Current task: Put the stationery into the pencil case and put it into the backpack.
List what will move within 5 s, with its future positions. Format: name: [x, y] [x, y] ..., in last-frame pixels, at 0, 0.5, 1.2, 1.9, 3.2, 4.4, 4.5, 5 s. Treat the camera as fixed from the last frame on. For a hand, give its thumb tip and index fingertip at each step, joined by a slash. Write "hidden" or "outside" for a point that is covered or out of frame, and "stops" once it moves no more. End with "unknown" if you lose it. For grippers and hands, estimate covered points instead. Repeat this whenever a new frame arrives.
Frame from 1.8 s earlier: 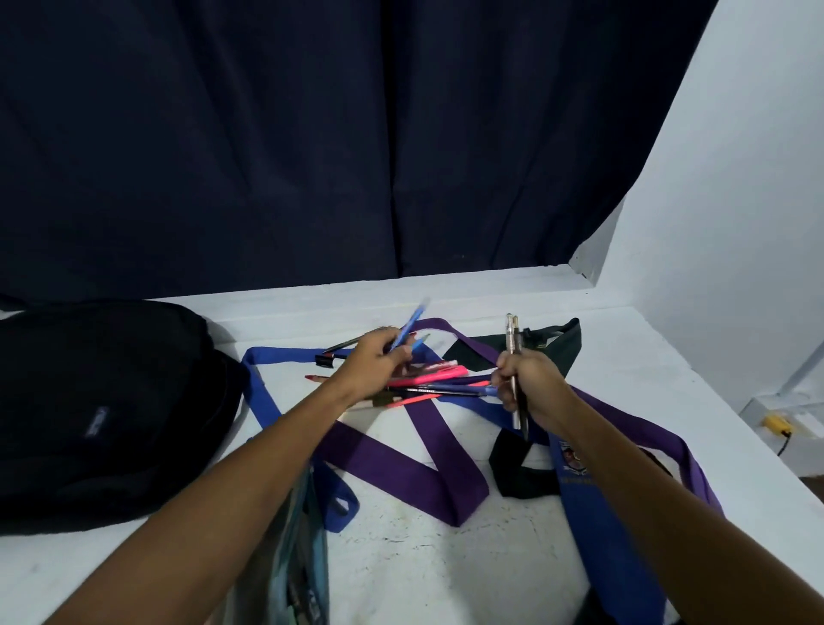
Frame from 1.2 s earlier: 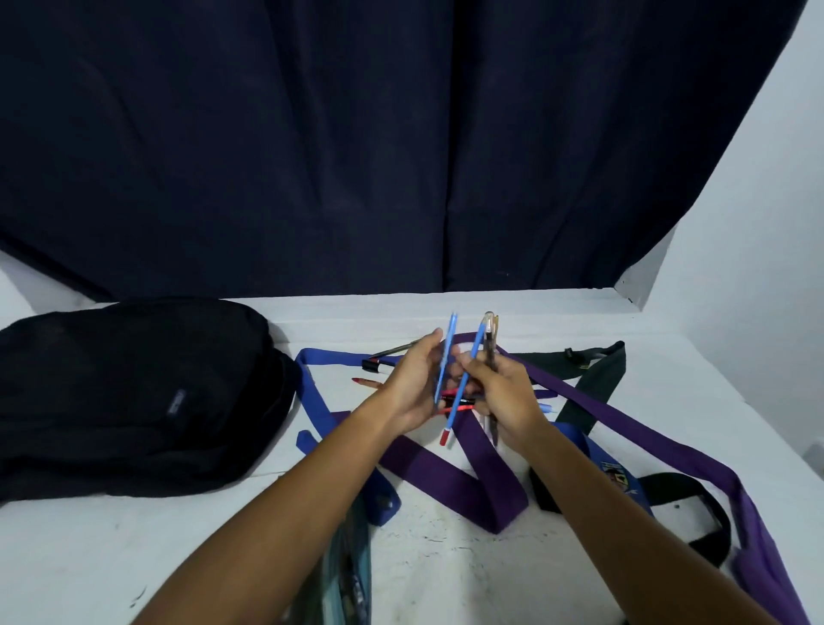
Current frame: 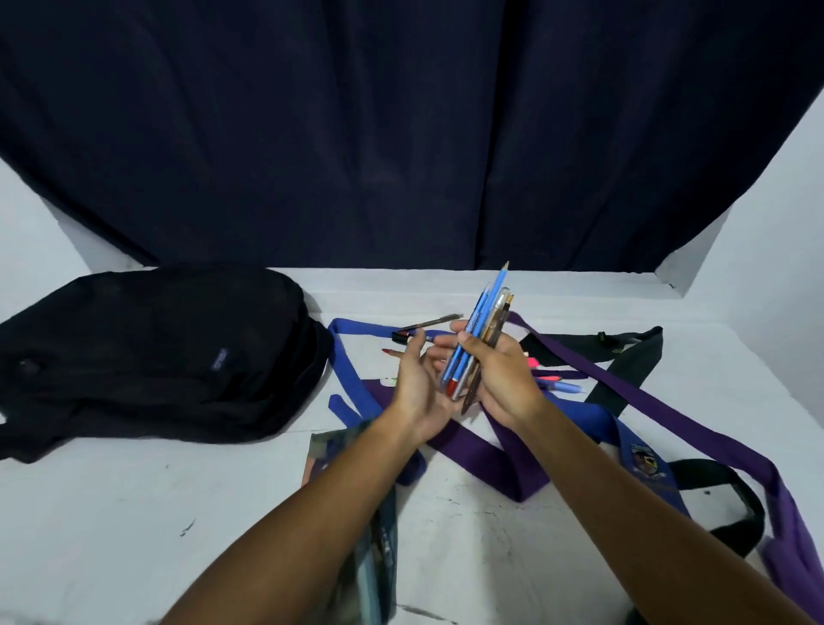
mesh pencil case with blue zipper: [358, 528] [337, 546] [344, 534] [344, 531] [361, 501] stops
bunch of blue and brown pens: [479, 338] [432, 483] [357, 504] [358, 504] hidden hidden hidden hidden
bunch of green, lavender and black pens: hidden [479, 381] [479, 381] [479, 381] [479, 381] [487, 364] [485, 351] [473, 326]
left hand: [425, 332]/[468, 344] [376, 484]/[344, 484] [329, 448]/[318, 458] [334, 450]/[329, 463] [421, 384]/[428, 369] [450, 374]/[450, 367] [440, 365]/[440, 365] [434, 296]/[443, 289]
right hand: [461, 332]/[449, 326] [418, 494]/[401, 493] [355, 478]/[341, 477] [344, 481]/[350, 457] [504, 369]/[499, 372] [537, 388]/[534, 380] [542, 378]/[544, 381] [517, 341]/[505, 327]

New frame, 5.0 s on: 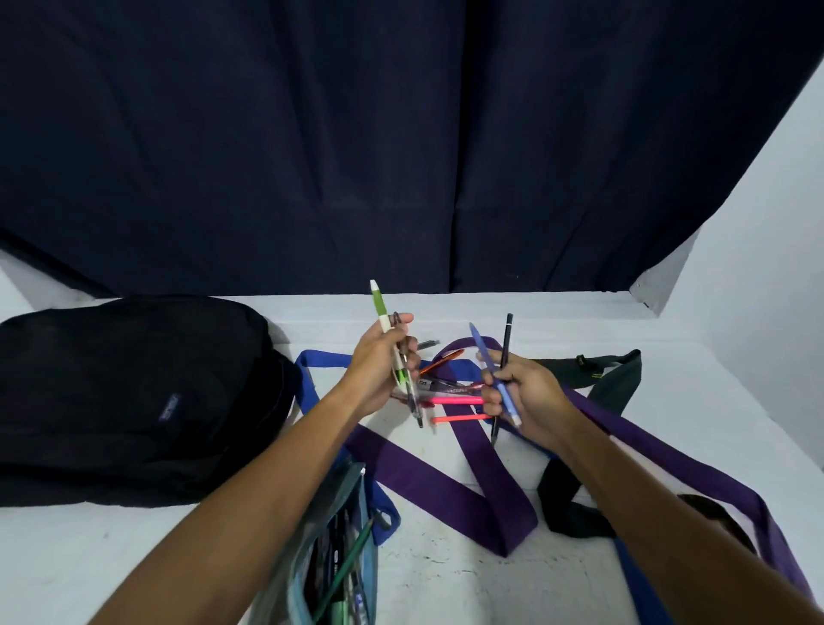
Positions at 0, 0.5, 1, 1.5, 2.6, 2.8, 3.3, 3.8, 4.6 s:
mesh pencil case with blue zipper: [324, 554] [324, 554] [324, 554] [324, 554] [300, 600] [298, 605] stops
bunch of green, lavender and black pens: [444, 367] [445, 388] [456, 401] [461, 369] [356, 586] [327, 568] [316, 576] [319, 563] [319, 563]
green pencil: [344, 567] [344, 567] [344, 567] [344, 567] [344, 567] [344, 567] [344, 567] [351, 565] [316, 546]
left hand: [404, 332]/[413, 323] [445, 358]/[462, 358] [438, 340]/[459, 364] [405, 374]/[453, 380] [295, 497]/[281, 522] [293, 500]/[279, 524] [294, 502]/[276, 529] [299, 505]/[279, 532] [299, 506]/[286, 526]
right hand: [493, 376]/[480, 361] [433, 385]/[437, 397] [441, 377]/[423, 383] [442, 362]/[433, 344] [340, 578]/[329, 603] [323, 544]/[310, 552] [306, 554]/[310, 541] [381, 513]/[381, 530] [327, 520]/[322, 516]

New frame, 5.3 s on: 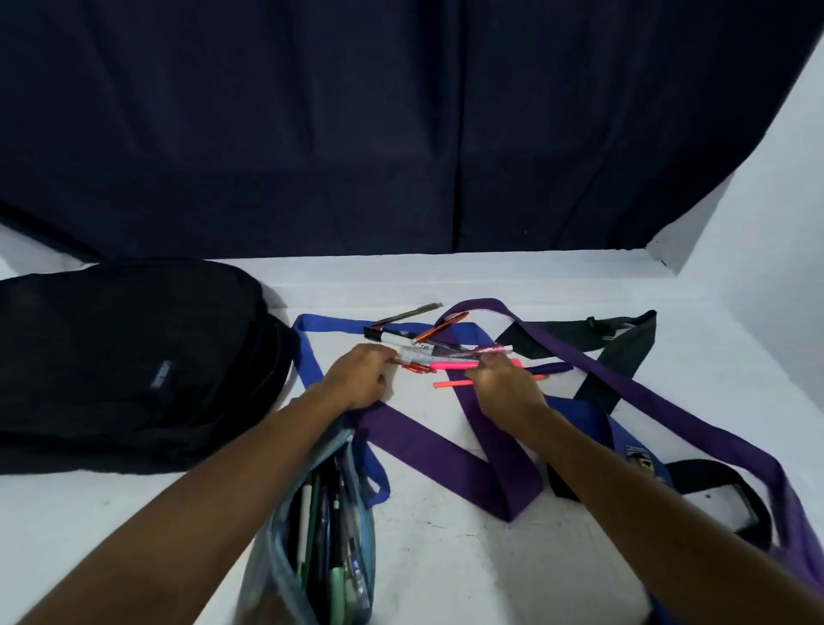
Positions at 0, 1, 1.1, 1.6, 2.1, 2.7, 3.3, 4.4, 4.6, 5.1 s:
mesh pencil case with blue zipper: [313, 541] [313, 541] [313, 541] [313, 541] [313, 541] [313, 541] [302, 570] [307, 546] [308, 544] [309, 533]
bunch of pink, red and purple pens: [463, 367] [498, 367] [497, 352] [496, 325] [488, 339] [490, 317] [433, 421] [313, 503] [312, 519] [310, 514]
left hand: [376, 377]/[394, 354] [457, 367]/[458, 357] [454, 359]/[452, 356] [479, 338]/[490, 346] [486, 375]/[498, 341] [422, 321]/[472, 331] [362, 438]/[352, 434] [263, 578]/[303, 447] [262, 581]/[300, 449] [264, 583]/[299, 452]
right hand: [479, 379]/[469, 374] [544, 376]/[540, 369] [552, 354]/[556, 353] [485, 301]/[485, 310] [468, 315]/[469, 327] [469, 292]/[469, 273] [408, 424]/[394, 414] [303, 487]/[269, 482] [297, 496]/[279, 491] [295, 505]/[293, 474]

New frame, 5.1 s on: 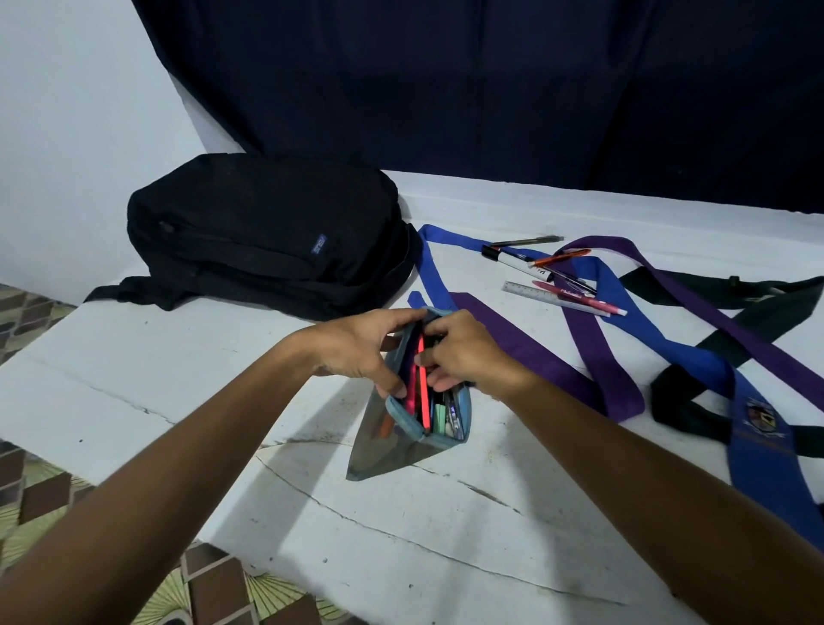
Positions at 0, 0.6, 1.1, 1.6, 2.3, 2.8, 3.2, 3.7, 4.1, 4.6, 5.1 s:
bunch of pink, red and purple pens: [418, 381] [403, 364] [396, 372] [398, 363] stops
bunch of white marker, orange pen and ruler: [528, 267] [528, 267] [528, 267] [528, 267] [550, 256] [517, 269] [521, 247] [563, 241] [575, 267] [623, 258] [679, 253]
pink pen: [581, 299] [581, 299] [581, 299] [581, 299] [581, 299] [601, 270] [623, 249] [606, 253] [601, 290] [624, 285] [657, 271]
left hand: [397, 400]/[428, 321] [395, 396]/[429, 317] [405, 365]/[429, 329] [494, 279]/[497, 279] [539, 250]/[538, 249] [509, 269]/[527, 264] [511, 250]/[513, 253] [568, 245]/[579, 238] [579, 279]/[586, 277] [572, 252]/[598, 279] [593, 325]/[605, 341]
right hand: [420, 360]/[418, 340] [411, 353]/[403, 351] [423, 356]/[408, 353] [567, 299]/[550, 302] [580, 287]/[571, 281] [555, 297]/[550, 296] [578, 282]/[581, 288] [595, 223]/[586, 228] [575, 224]/[586, 257] [632, 232]/[627, 240] [687, 231]/[689, 234]

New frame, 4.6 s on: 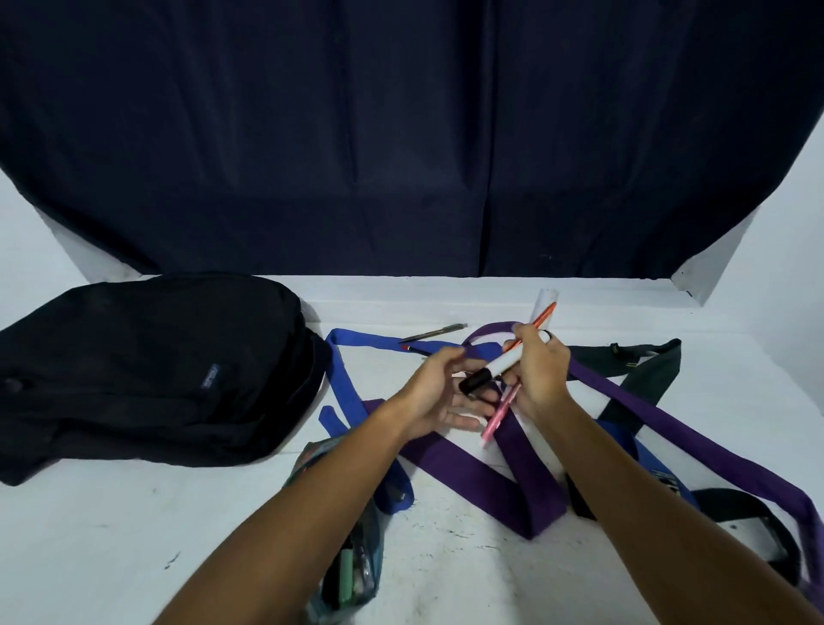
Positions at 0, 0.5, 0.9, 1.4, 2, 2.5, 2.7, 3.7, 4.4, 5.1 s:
mesh pencil case with blue zipper: [341, 548] [341, 548] [341, 548] [341, 548] [341, 548] [319, 532] [319, 534] [326, 522] [311, 524] [308, 529]
bunch of white marker, orange pen and ruler: [512, 353] [559, 341] [539, 359] [509, 349] [457, 396] [403, 539] [367, 523] [310, 496] [292, 498] [298, 493]
pink pen: [502, 410] [524, 393] [468, 331] [496, 350] [443, 414] [389, 571] [344, 546] hidden hidden hidden
left hand: [465, 355]/[494, 378] [498, 428]/[511, 443] [452, 362]/[463, 382] [462, 358]/[484, 380] [390, 386]/[391, 388] [292, 549]/[327, 448] [284, 564]/[329, 458] [285, 566]/[314, 451] [288, 561]/[317, 465] [287, 464]/[305, 456]
right hand: [515, 329]/[512, 338] [560, 321]/[562, 325] [539, 313]/[540, 330] [497, 308]/[501, 317] [426, 370]/[432, 373] [368, 551]/[342, 547] [336, 517]/[325, 520] [311, 486]/[299, 481] [296, 496]/[302, 479] [316, 498]/[312, 499]

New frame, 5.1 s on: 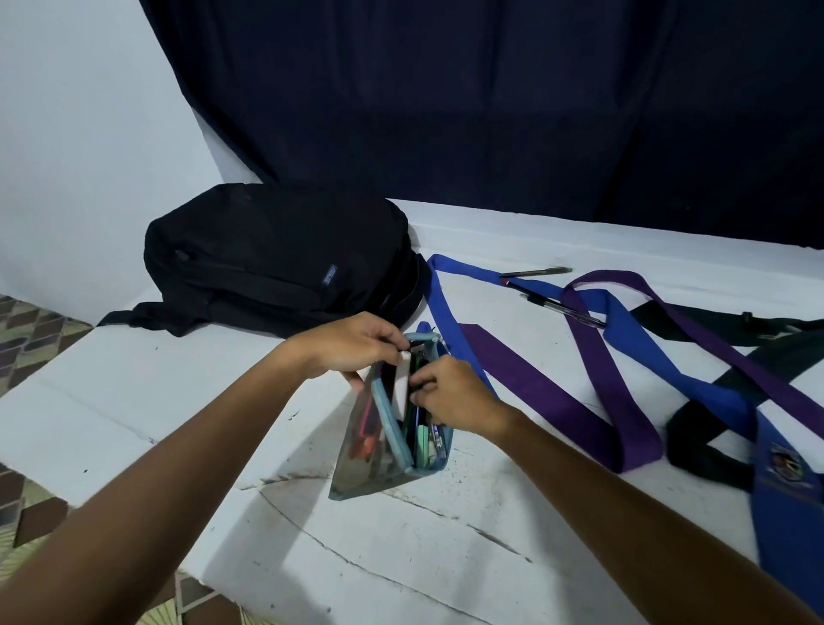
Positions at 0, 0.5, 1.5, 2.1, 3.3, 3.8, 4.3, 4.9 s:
bunch of black pens and pencil: [546, 295] [546, 295] [546, 295] [540, 278] [504, 258] [551, 228] [627, 243] [622, 252]
left hand: [399, 355]/[413, 352] [416, 321]/[424, 327] [412, 311]/[419, 318] [500, 282]/[517, 279] [470, 252]/[471, 262] [507, 255]/[523, 260] [578, 266]/[585, 281] [545, 240]/[567, 264]
right hand: [418, 390]/[412, 392] [420, 376]/[412, 380] [411, 382]/[415, 385] [576, 305]/[561, 306] [535, 280]/[524, 275] [548, 227]/[547, 228] [606, 239]/[601, 240] [591, 246]/[580, 245]

